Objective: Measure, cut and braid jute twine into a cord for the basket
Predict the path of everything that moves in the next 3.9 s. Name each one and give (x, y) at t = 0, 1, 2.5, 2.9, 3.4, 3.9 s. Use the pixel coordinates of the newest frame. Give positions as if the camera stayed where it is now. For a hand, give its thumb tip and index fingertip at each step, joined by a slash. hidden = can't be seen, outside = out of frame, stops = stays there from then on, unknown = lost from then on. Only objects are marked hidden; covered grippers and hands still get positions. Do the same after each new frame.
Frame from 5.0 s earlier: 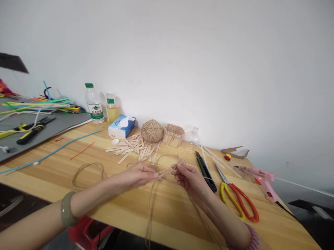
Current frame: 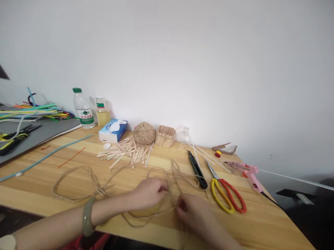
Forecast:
long jute twine strands: (173, 191) (174, 179) (176, 173) (177, 171) (176, 168) (173, 166)
left hand: (166, 194)/(168, 199) (171, 183)/(177, 169) (175, 162)/(177, 157) (176, 162)/(178, 157) (173, 158)/(178, 154) (162, 146)/(166, 140)
right hand: (181, 208)/(178, 210) (181, 186)/(176, 187) (181, 170)/(177, 179) (183, 169)/(178, 181) (178, 178)/(174, 181) (185, 172)/(185, 181)

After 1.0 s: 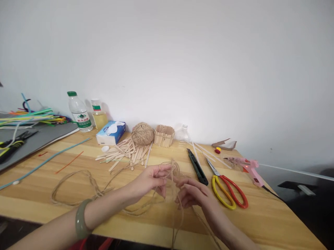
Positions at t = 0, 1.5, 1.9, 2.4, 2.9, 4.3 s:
long jute twine strands: (173, 178) (175, 172) (175, 170) (175, 167) (172, 165) (165, 159)
left hand: (171, 183)/(176, 167) (173, 161)/(175, 156) (174, 161)/(176, 156) (171, 157)/(176, 152) (159, 145)/(164, 139) (143, 136)/(145, 130)
right hand: (180, 185)/(175, 187) (179, 169)/(176, 178) (181, 168)/(177, 180) (177, 177)/(173, 180) (183, 170)/(184, 180) (263, 158)/(258, 163)

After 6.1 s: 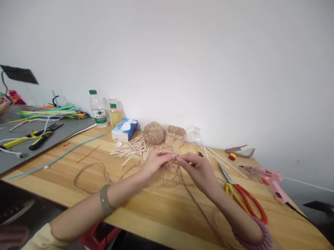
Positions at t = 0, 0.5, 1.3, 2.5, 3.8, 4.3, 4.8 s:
long jute twine strands: (176, 161) (176, 162) (183, 162) (179, 165) (179, 166) (181, 164) (175, 168)
left hand: (176, 155)/(177, 159) (176, 158)/(177, 163) (180, 159)/(178, 163) (171, 166)/(167, 172) (169, 166)/(165, 172) (162, 159)/(163, 167) (165, 154)/(163, 161)
right hand: (178, 159)/(173, 163) (179, 157)/(176, 161) (186, 148)/(185, 155) (208, 154)/(199, 154) (204, 157)/(199, 159) (308, 104)/(283, 108) unknown

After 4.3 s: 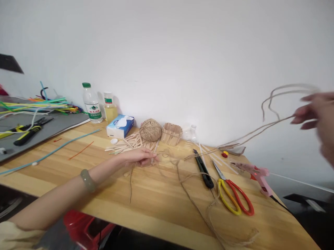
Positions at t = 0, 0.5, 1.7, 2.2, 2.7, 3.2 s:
long jute twine strands: (177, 161) (172, 165) (168, 163) (166, 164) (163, 156) (169, 140)
left hand: (159, 156)/(159, 163) (162, 151)/(160, 158) (169, 151)/(174, 154) (167, 163)/(168, 168) (158, 149)/(160, 153) (148, 130)/(149, 131)

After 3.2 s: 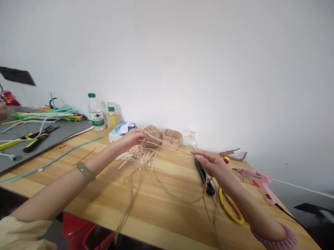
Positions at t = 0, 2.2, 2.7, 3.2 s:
long jute twine strands: (168, 146) hidden (223, 178) (201, 189)

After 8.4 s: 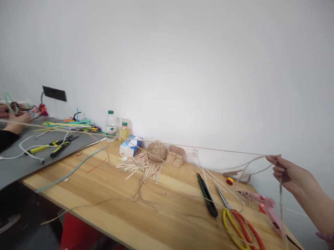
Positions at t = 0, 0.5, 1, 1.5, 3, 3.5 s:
long jute twine strands: (193, 147) (216, 158) (220, 172) (204, 163) (191, 148) hidden
right hand: (273, 156)/(273, 158) (273, 151)/(273, 155) (237, 147)/(230, 153) (213, 147)/(208, 155) unknown

